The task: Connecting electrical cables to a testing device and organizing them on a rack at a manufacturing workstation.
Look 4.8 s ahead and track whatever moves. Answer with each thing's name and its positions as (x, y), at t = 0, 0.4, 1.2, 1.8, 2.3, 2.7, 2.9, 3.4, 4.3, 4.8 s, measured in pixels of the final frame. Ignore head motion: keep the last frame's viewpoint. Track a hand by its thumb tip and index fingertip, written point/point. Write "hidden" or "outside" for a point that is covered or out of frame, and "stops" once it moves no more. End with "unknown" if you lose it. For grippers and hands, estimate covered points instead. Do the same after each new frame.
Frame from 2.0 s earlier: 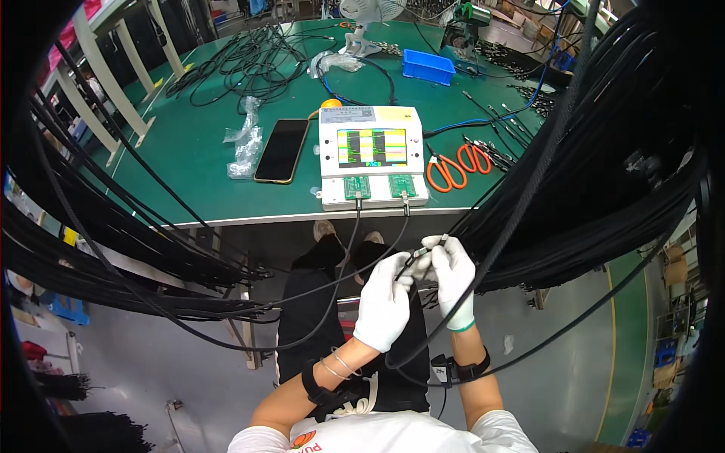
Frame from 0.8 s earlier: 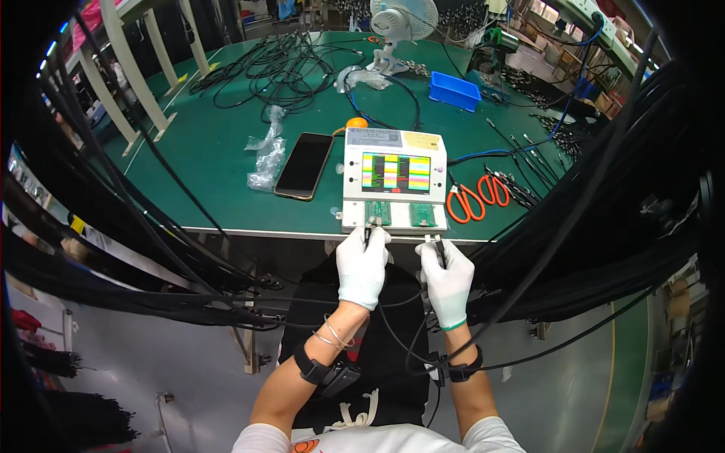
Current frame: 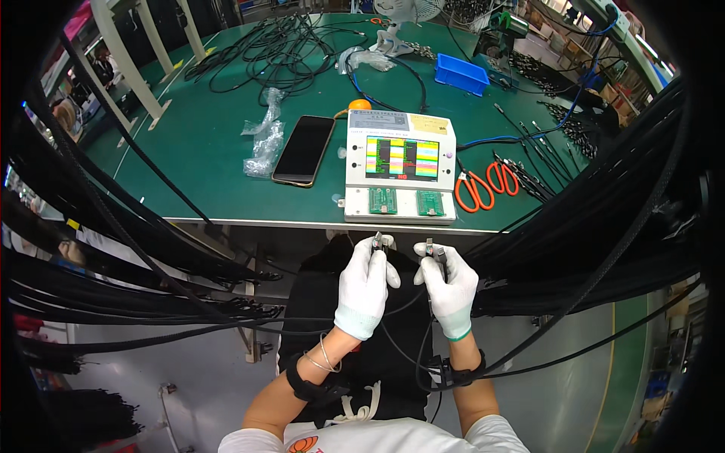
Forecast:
black braided cable: (487, 377) (495, 365) (504, 373) (503, 375) (507, 371) (498, 369) (500, 345) (500, 356) (215, 378) (215, 378)
short black marker pen: (375, 245) (380, 231) hidden hidden hidden hidden hidden hidden hidden (401, 284)
left hand: (381, 249)/(389, 245) (386, 233)/(393, 236) (388, 230)/(402, 230) (387, 229)/(402, 227) (387, 222)/(405, 222) (363, 272)/(361, 278) (368, 280)/(366, 289) (435, 355)/(434, 342) (414, 242)/(426, 235) (411, 287)/(426, 290)
right hand: (427, 259)/(420, 248) (443, 246)/(446, 235) (478, 248)/(472, 255) (486, 248)/(479, 269) (450, 237)/(436, 260) (435, 229)/(416, 252) (435, 226)/(415, 250) (425, 233)/(421, 244) unknown

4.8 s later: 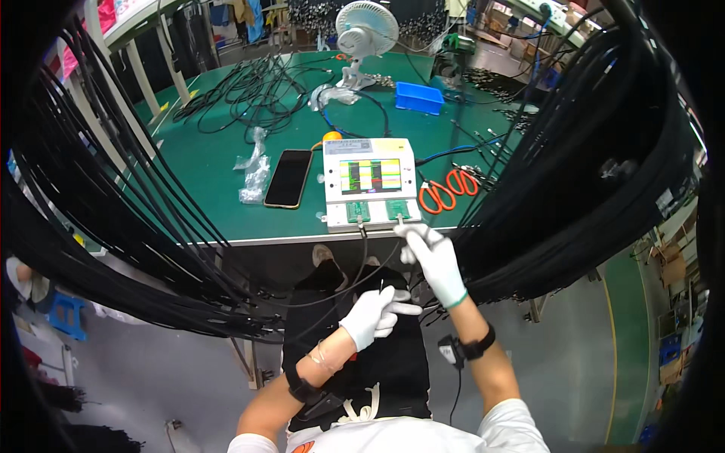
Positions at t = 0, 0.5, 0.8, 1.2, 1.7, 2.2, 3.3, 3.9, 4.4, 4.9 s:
black braided cable: (297, 305) (297, 305) (297, 305) (297, 305) (216, 355) hidden hidden hidden hidden hidden
black braided cable: (544, 213) (492, 369) (485, 366) (459, 261) (464, 204) (483, 236) (485, 384) (484, 387) (488, 395) (476, 394)
short black marker pen: (382, 287) (382, 301) (377, 302) (387, 314) (341, 229) (371, 288) (355, 260) (341, 243) (337, 237) (320, 250)
left hand: (391, 287)/(405, 289) (393, 303)/(402, 309) (388, 303)/(397, 309) (398, 319)/(399, 328) (360, 222)/(364, 238) (385, 289)/(391, 302) (367, 253)/(377, 256) (357, 236)/(372, 239) (357, 230)/(373, 234) (370, 269)/(380, 276)
right hand: (407, 235)/(399, 232) (405, 326)/(397, 312) (411, 339)/(406, 313) (421, 316)/(419, 306) (400, 219)/(387, 230) (404, 239)/(388, 242) (408, 243)/(395, 243) (401, 238)/(393, 240) (401, 237)/(397, 238) (401, 232)/(401, 235)

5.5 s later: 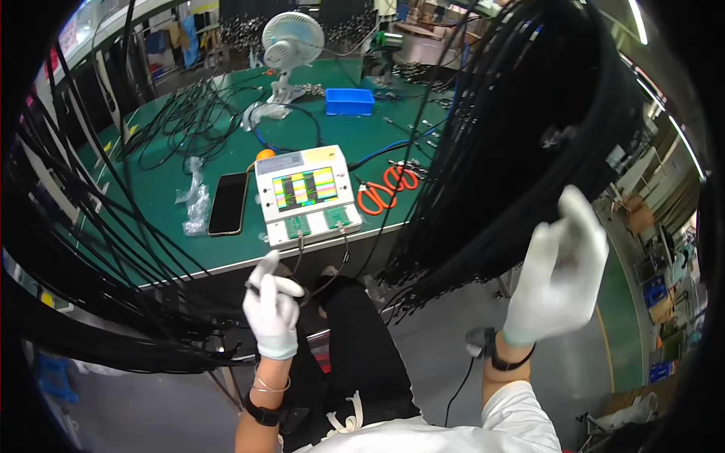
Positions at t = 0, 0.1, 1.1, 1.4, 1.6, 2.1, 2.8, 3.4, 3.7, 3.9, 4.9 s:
black braided cable: hidden (553, 157) (490, 311) (494, 366) (493, 395) (493, 378) (377, 176) (398, 191) (389, 205) (382, 211) (491, 381)
short black marker pen: (253, 289) (266, 292) (337, 305) (351, 307) (354, 308) (366, 316) (366, 269) (371, 253) (370, 268) (365, 275) (372, 321)
left hand: (267, 273)/(275, 251) (317, 260)/(326, 243) (363, 296)/(374, 299) (360, 304)/(372, 309) (375, 324)/(385, 329) (385, 303)/(390, 288) (391, 254)/(409, 245) (386, 243)/(394, 225) (386, 263)/(388, 253) (376, 274)/(377, 268) (376, 316)/(380, 314)
right hand: (512, 226)/(541, 201) (528, 173)/(556, 146) (380, 328)/(367, 332) (387, 359)/(370, 353) (384, 289)/(374, 286) (378, 295)/(372, 299) (637, 98)/(645, 66) (465, 114)/(483, 35) (390, 206)/(364, 198) (372, 246)/(350, 246) (375, 307)/(365, 309)

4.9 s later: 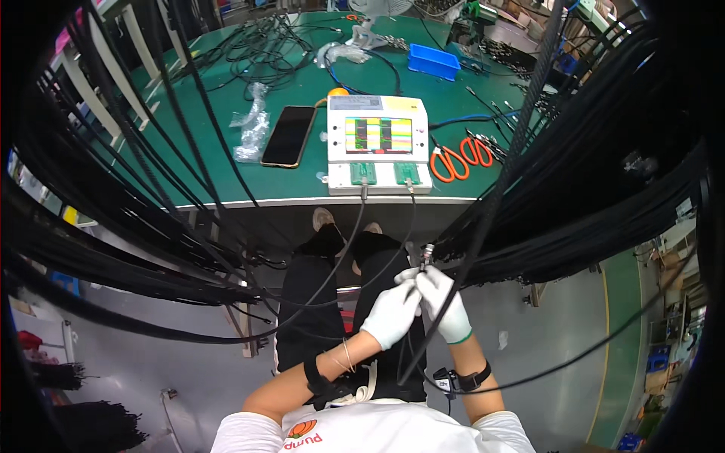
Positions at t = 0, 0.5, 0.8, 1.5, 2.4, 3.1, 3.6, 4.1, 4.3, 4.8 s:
black braided cable: (221, 340) (217, 303) hidden hidden hidden hidden hidden hidden hidden hidden
black braided cable: (498, 387) (500, 350) (499, 358) (495, 341) (491, 348) (475, 348) (211, 413) stops
black braided cable: hidden hidden hidden hidden hidden hidden hidden (535, 218) (504, 283) (473, 258)
short black marker pen: (409, 293) (348, 193) (352, 217) (343, 205) (340, 205) (362, 224) (382, 242) (395, 263) (398, 268) (397, 283)
left hand: (415, 290)/(419, 288) (362, 187)/(378, 199) (371, 210)/(385, 219) (369, 198)/(376, 206) (362, 194)/(375, 203) (328, 242)/(337, 217) (398, 241)/(411, 243) (405, 252)/(422, 266) (412, 268)/(421, 279) (406, 291)/(409, 301)
right hand: (417, 280)/(405, 279) (412, 193)/(405, 201) (405, 214)/(399, 218) (418, 207)/(405, 206) (405, 200)/(406, 202) (520, 230)/(547, 205) unknown

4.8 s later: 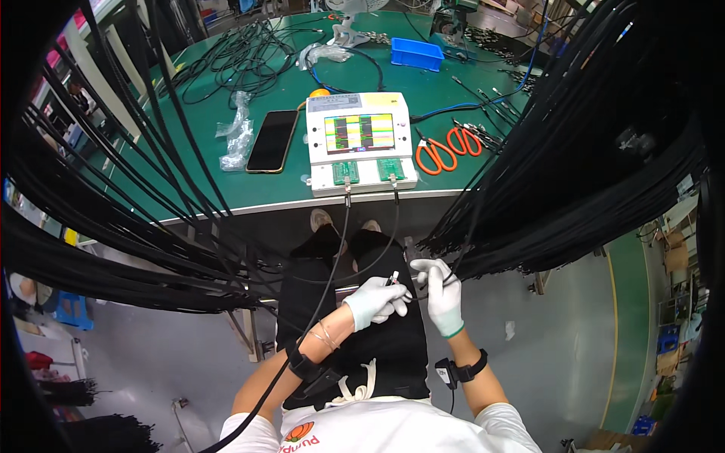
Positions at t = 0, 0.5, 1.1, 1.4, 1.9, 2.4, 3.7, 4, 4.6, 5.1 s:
black braided cable: (249, 417) (249, 417) (249, 417) (249, 417) (202, 361) hidden hidden hidden hidden hidden
black braided cable: (467, 249) (521, 297) (521, 340) (508, 388) (493, 363) (490, 384) (486, 364) (482, 338) (478, 339) (474, 343)
short black marker pen: (392, 280) (409, 298) (426, 337) (392, 287) (332, 197) (339, 213) (328, 208) (328, 210) (327, 205) (341, 235)
left hand: (401, 287)/(405, 297) (418, 302)/(418, 308) (438, 338)/(436, 340) (370, 259)/(369, 248) (355, 195)/(360, 202) (360, 203)/(368, 200) (352, 198)/(365, 197) (352, 197)/(363, 197) (352, 193)/(364, 195) (356, 230)/(368, 239)
right hand: (426, 271)/(418, 268) (418, 296)/(435, 300) (411, 256)/(394, 268) (425, 249)/(411, 256) (393, 194)/(386, 203) (393, 230)/(387, 219) (404, 222)/(398, 208) (401, 205)/(393, 206) (394, 191)/(403, 193) (395, 187)/(404, 190)

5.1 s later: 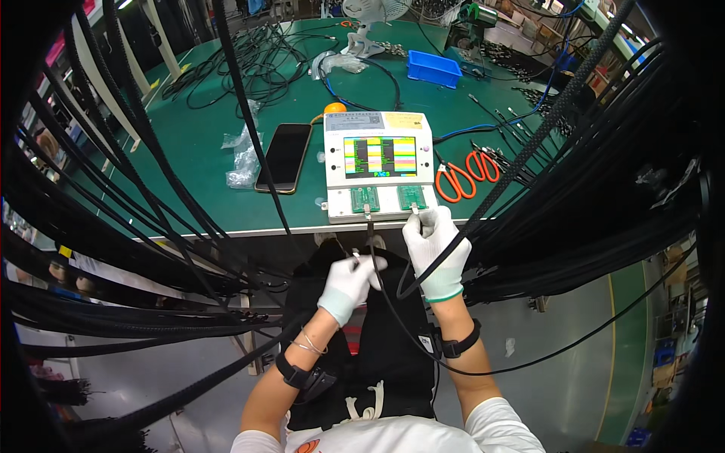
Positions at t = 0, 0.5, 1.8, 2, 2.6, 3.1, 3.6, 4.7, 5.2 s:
black braided cable: (487, 373) (483, 375) (475, 384) (440, 401) (384, 348) (202, 420) (200, 421) (205, 436) (204, 434)
short black marker pen: (355, 259) (378, 291) (402, 299) (407, 301) (319, 257) (357, 225) (360, 253) (350, 240) (355, 252)
left hand: (370, 255)/(382, 263) (393, 291)/(395, 297) (442, 337)/(450, 320) (420, 299)/(424, 273) (343, 252)/(342, 235) (368, 219)/(361, 225) (377, 239)/(373, 246) (371, 228)/(370, 228) (376, 238)/(375, 232)
right hand: (415, 214)/(425, 218) (415, 213)/(424, 219) (424, 267)/(425, 253) (422, 215)/(427, 213) (410, 222)/(416, 226) (407, 218)/(412, 226) (413, 230)/(413, 236) (411, 230)/(408, 233) (409, 234)/(405, 234)

